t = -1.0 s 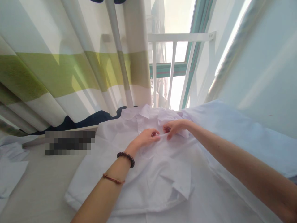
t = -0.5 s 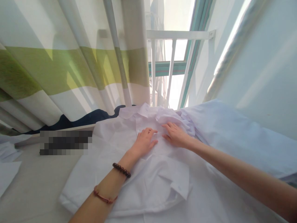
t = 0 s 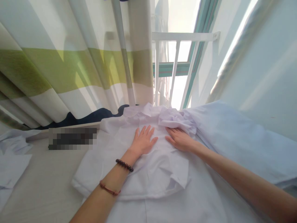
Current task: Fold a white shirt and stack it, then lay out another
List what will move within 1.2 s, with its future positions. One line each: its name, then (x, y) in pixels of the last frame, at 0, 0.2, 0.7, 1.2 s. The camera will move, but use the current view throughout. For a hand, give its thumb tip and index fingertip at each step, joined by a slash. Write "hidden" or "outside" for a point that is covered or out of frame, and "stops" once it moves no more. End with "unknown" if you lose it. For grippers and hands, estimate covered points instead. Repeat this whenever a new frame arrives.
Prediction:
white button-up shirt: (151, 168) (149, 169) (147, 173) (145, 178)
left hand: (157, 139)/(154, 129) (156, 146)/(153, 135) (127, 141)/(131, 137) (115, 146)/(119, 140)
right hand: (166, 137)/(166, 128) (165, 137)/(164, 129) (153, 160)/(155, 158) (155, 161)/(165, 163)

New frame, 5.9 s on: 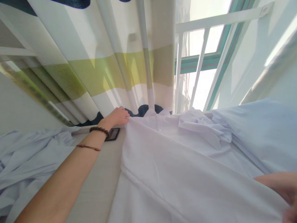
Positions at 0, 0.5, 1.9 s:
white button-up shirt: (176, 177) (173, 177) (172, 183)
left hand: (126, 119)/(127, 121) (129, 117)/(130, 119) (128, 136)/(126, 132)

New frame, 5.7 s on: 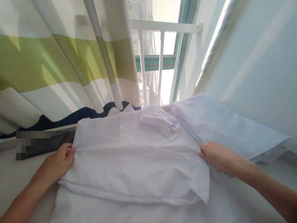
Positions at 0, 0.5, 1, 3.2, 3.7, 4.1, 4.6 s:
right hand: (201, 154)/(204, 158) (187, 143)/(189, 147) (178, 143)/(181, 144) (168, 158)/(169, 155) (152, 192)/(142, 169) (163, 185)/(152, 164) (168, 124)/(165, 123)

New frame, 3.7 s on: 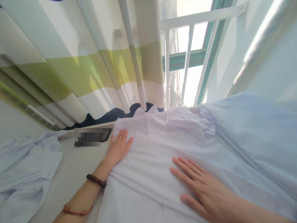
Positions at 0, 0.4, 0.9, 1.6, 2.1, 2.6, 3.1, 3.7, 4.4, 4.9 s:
white button-up shirt: (160, 173) (161, 172) (163, 172) (162, 170) (164, 176) (164, 180) (162, 167) (163, 161) (159, 161) (163, 177)
left hand: (131, 138)/(127, 130) (131, 138)/(127, 130) (151, 144)/(150, 136) (149, 142)/(149, 136) (138, 157)/(140, 148) (123, 167)/(127, 158) (135, 137)/(129, 130) (128, 121)/(125, 117) (131, 121)/(130, 120) (135, 185)/(139, 156)
right hand: (183, 199)/(171, 171) (196, 195)/(181, 169) (198, 127)/(194, 125) (188, 119)/(184, 119) (161, 202)/(156, 197) (179, 121)/(180, 115) (181, 111)/(182, 110) (176, 102)/(179, 108) (170, 112)/(170, 105) (171, 137)/(169, 128)

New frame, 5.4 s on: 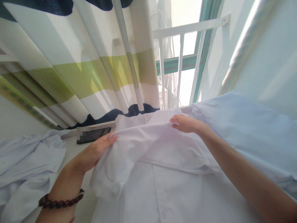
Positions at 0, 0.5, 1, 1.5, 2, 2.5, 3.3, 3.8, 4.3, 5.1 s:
left hand: (118, 136)/(121, 136) (121, 178)/(132, 166) (135, 158)/(134, 151) (135, 168)/(136, 159) (118, 193)/(131, 176) (117, 187)/(116, 183) (154, 144)/(154, 134) (152, 143)/(152, 134) (152, 144)/(153, 135) (189, 167)/(190, 161)
right hand: (174, 126)/(169, 126) (179, 128)/(171, 125) (182, 138)/(168, 129) (153, 136)/(145, 137) (144, 133)/(141, 131) (152, 129)/(154, 121) (165, 130)/(164, 123) (189, 159)/(192, 156) (205, 176)/(210, 173) (199, 146)/(202, 147)

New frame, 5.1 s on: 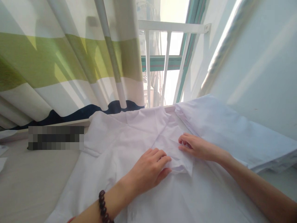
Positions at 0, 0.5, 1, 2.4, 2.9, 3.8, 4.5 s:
white button-up shirt: (135, 170) (136, 171) (136, 171) (135, 170) (135, 172) (138, 175) (138, 177)
left hand: (169, 169)/(171, 163) (175, 173)/(181, 166) (178, 182)/(185, 167) (173, 186)/(174, 162) (124, 151)/(128, 140) (124, 145)/(127, 136) (122, 144)/(124, 135)
right hand: (180, 146)/(182, 147) (181, 146)/(185, 148) (179, 147)/(181, 148) (176, 142)/(183, 147) (169, 151)/(163, 141) (146, 141)/(145, 129) (145, 136)/(146, 126)

